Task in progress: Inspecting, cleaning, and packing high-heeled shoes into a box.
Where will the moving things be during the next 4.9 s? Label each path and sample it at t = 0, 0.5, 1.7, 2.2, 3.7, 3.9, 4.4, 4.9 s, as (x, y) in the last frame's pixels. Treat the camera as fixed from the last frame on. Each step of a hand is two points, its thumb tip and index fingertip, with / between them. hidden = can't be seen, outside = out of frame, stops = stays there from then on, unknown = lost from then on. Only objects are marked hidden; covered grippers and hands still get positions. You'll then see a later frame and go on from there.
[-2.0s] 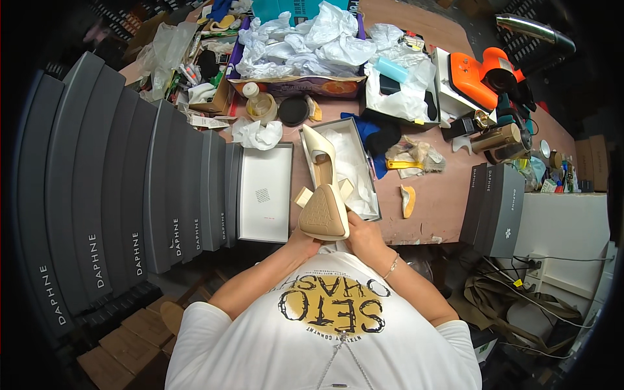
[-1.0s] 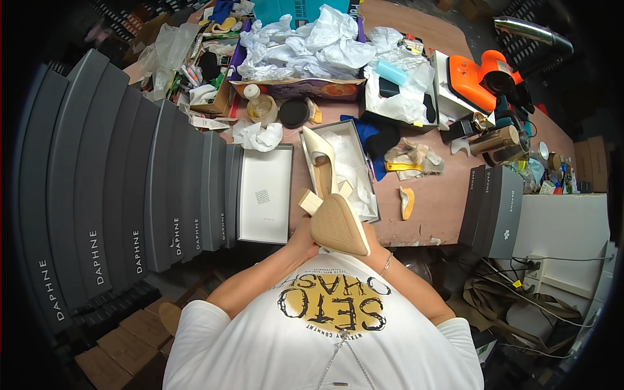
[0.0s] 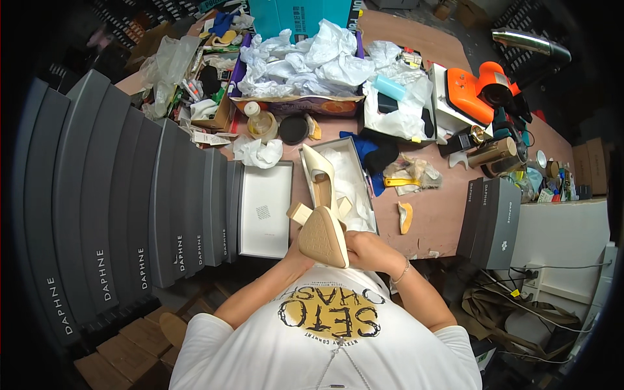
cream high-heeled shoe: (322, 234) (302, 204) (435, 215) stops
cream high-heeled shoe: (320, 178) (320, 178) (335, 190) (274, 202) (263, 215) stops
thin white shoe bag: (350, 190) (350, 190) (350, 190) (350, 190) (350, 190) (350, 190) (350, 187) (363, 223)
left hand: (321, 223)/(324, 215) (293, 206)/(305, 204) (352, 216)/(343, 220) (281, 238)/(277, 239) (252, 227)/(247, 221) (310, 231)/(303, 218) (338, 247)/(331, 237) (338, 223)/(337, 219)
right hand: (343, 249)/(341, 244) (326, 100)/(325, 81) (353, 246)/(360, 202) (302, 231)/(298, 196) (349, 181)/(350, 176) (354, 193)/(353, 191) (364, 175)/(367, 175) (356, 184)/(356, 188)

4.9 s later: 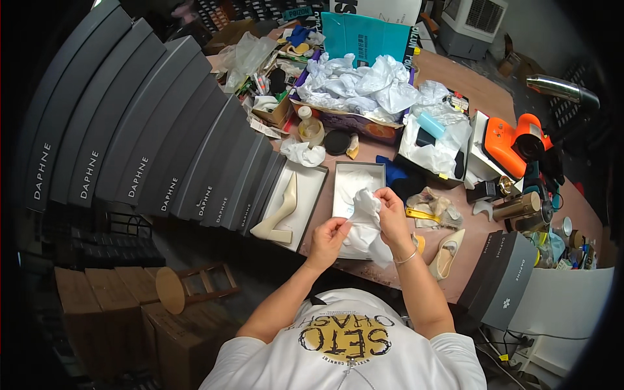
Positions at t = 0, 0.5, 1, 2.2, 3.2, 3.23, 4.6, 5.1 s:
cream high-heeled shoe: (280, 213) (280, 213) (280, 213) (304, 208) (345, 264) (348, 263) (293, 193) (293, 193)
grey shoebox base with white interior: (358, 203) (358, 203) (358, 203) (358, 203) (358, 203) (358, 203) (342, 196) (343, 178)
thin white shoe bag: (367, 224) (288, 248) (256, 260) (259, 282) (304, 239) (306, 237) (300, 209) (291, 209)
long white tissue paper sheet: (351, 190) (351, 190) (351, 190) (351, 190) (351, 190) (351, 190) (351, 190) (350, 174)
left hand: (348, 224)/(348, 222) (247, 252)/(262, 247) (260, 297)/(248, 283) (244, 270)/(242, 270) (304, 250)/(310, 242) (307, 251)/(313, 242) (315, 243)/(315, 233) (344, 253)/(345, 249)
right hand: (372, 193)/(372, 197) (308, 268)/(320, 221) (260, 269)/(267, 276) (302, 231)/(310, 218) (386, 277)/(359, 270) (387, 275)/(361, 268) (358, 215)/(362, 201) (352, 212)/(355, 204)

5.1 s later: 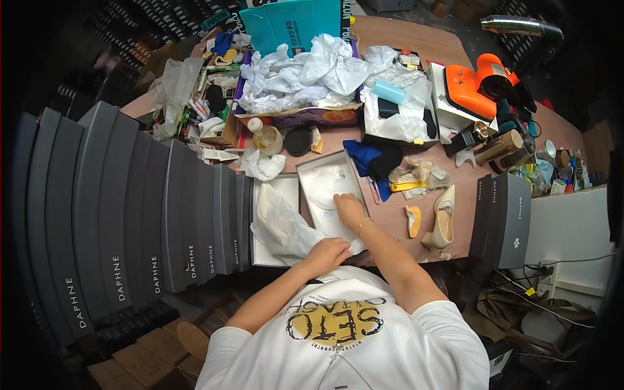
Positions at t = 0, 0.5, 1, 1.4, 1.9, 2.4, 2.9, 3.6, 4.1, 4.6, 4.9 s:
grey shoebox base with white interior: (333, 199) (333, 199) (333, 199) (333, 199) (333, 199) (333, 199) (333, 199) (333, 199) (336, 206) (331, 214) (333, 215)
thin white shoe bag: (261, 165) (261, 165) (261, 165) (261, 165) (261, 165) (256, 165) (335, 158) (337, 212) stops
long white tissue paper sheet: (331, 195) (304, 206) (281, 237) (303, 183) (324, 210) (312, 214) (317, 218) (337, 206) (339, 208) (335, 218) (342, 220)
left hand: (345, 253)/(344, 249) (252, 213)/(253, 211) (218, 216)/(221, 212) (219, 217)/(221, 212) (277, 265)/(277, 260) (301, 263)/(297, 250) (312, 213)/(296, 197) (317, 213)/(299, 193) (320, 189)/(313, 179) (316, 205)/(299, 192) (330, 213)/(318, 192)
right hand: (337, 207)/(337, 198) (366, 186)/(364, 179) (355, 235)/(350, 234) (451, 174)/(444, 160) (360, 232)/(352, 211) (284, 176)/(280, 171) (332, 200)/(331, 191) (321, 197)/(319, 175) (368, 204)/(372, 192) (359, 212)/(364, 199) (349, 202)/(344, 196)

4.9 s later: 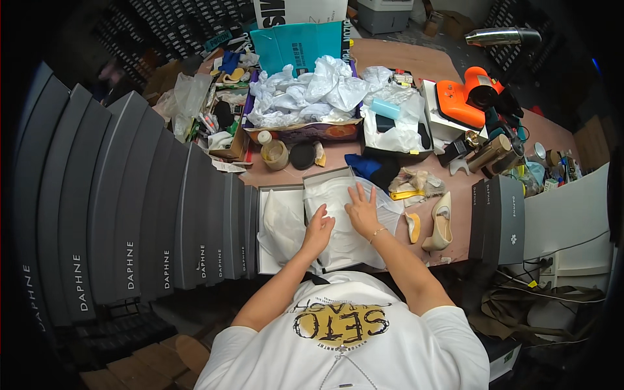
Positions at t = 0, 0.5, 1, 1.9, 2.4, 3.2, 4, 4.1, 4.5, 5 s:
cream high-heeled shoe: (441, 222) (441, 222) (441, 222) (393, 233) (375, 229) (409, 215) (421, 206) stops
cream high-heeled shoe: (280, 222) (280, 222) (280, 222) (280, 222) (280, 222) (280, 222) (280, 222) (280, 222) (254, 235) (271, 244)
thin white shoe bag: (281, 227) (281, 227) (281, 227) (281, 227) (281, 227) (281, 227) (281, 227) (281, 227) (247, 236) (264, 245)
thin white shoe bag: (339, 220) (356, 241) (343, 215) (354, 193) (330, 180) (405, 202) (421, 203) stops
long white tissue paper sheet: (348, 220) (364, 229) (364, 229) (364, 229) (364, 229) (364, 229) (346, 219) (339, 218) (345, 214) (345, 214)
left hand: (335, 220)/(323, 202) (342, 242)/(344, 245) (315, 210)/(320, 201) (348, 210)/(344, 190) (329, 205)/(330, 194) (394, 246)/(410, 240) (335, 277)/(323, 262) (317, 276)/(307, 267) (258, 253)/(260, 254) (275, 270)/(270, 265)
right hand: (351, 211)/(347, 206) (358, 243)/(357, 237) (355, 259)/(358, 250) (406, 248)/(397, 243) (420, 237)/(394, 233) (420, 246)/(416, 234) (390, 237)/(390, 221) (344, 254)/(337, 231) (288, 258)/(284, 213) (279, 246)/(257, 237)

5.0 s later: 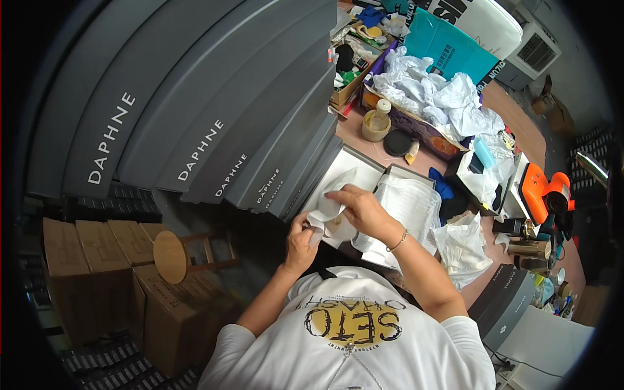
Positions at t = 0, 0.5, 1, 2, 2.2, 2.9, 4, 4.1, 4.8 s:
cream high-heeled shoe: (460, 252) (460, 252) (460, 252) (460, 252) (460, 252) (460, 252) (499, 275) (477, 258) (398, 205)
cream high-heeled shoe: (332, 206) (335, 211) (402, 198) (411, 213) (417, 211) (461, 226) (461, 226) (461, 226) hidden
thin white shoe bag: (331, 204) (330, 210) (399, 197) (406, 212) (413, 210) (461, 227) (461, 227) (461, 227) hidden
thin white shoe bag: (462, 250) (462, 250) (462, 250) (462, 250) (462, 250) (462, 250) (498, 276) (478, 260) (395, 207)
long white tissue paper sheet: (405, 214) (405, 214) (405, 214) (407, 220) (408, 217) (408, 219) (463, 237) stops
left hand: (321, 232)/(320, 225) (283, 221)/(302, 218) (354, 220)/(372, 217) (363, 248)/(362, 244) (371, 253)/(373, 243) (395, 242)/(400, 222) (451, 241)/(450, 252) (447, 260)/(450, 277) (390, 215)/(385, 200)
right hand: (344, 214)/(329, 193) (331, 234)/(321, 221) (373, 264)/(368, 253) (383, 238)/(391, 233) (381, 237)/(390, 231) (411, 245)/(419, 235) (492, 283)/(491, 277) (462, 282)/(460, 278) (388, 239)/(409, 220)

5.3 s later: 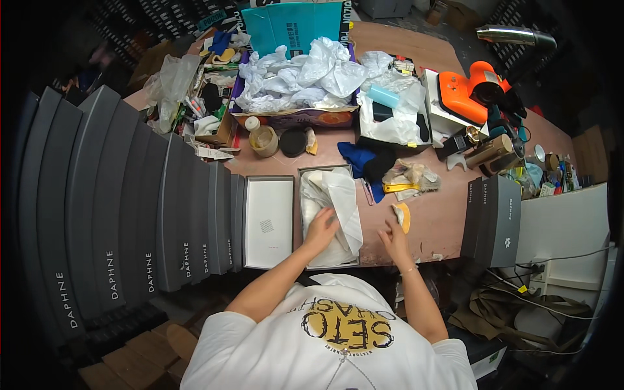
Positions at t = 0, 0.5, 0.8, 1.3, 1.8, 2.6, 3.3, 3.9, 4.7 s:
grey shoebox base with white interior: (329, 216) (329, 216) (329, 216) (325, 227) (320, 223) (307, 212) stops
grey shoebox lid with white logo: (269, 222) (277, 200) (332, 203) (322, 221) (317, 217) (306, 207) stops
long white tissue paper sheet: (336, 211) (323, 212) hidden hidden hidden hidden hidden hidden hidden
stained beige cleaning rag: (409, 175) (409, 175) (409, 175) (409, 175) (409, 175) (410, 171) (335, 220) (247, 118) (293, 103)
left hand: (333, 218)/(328, 207) (278, 249)/(279, 248) (296, 226)/(311, 229) (300, 253)/(294, 263) (300, 251)/(300, 249) (297, 233)/(290, 220) (327, 221)/(326, 208) (329, 200)/(325, 185) (321, 204)/(315, 185)
right hand: (377, 234)/(382, 224) (313, 255)/(311, 228) (322, 284)/(319, 270) (340, 224)/(345, 220) (338, 220)/(341, 212) (402, 175)/(407, 170) (341, 217)/(330, 217) (258, 133)/(255, 127) (281, 124)/(289, 111)

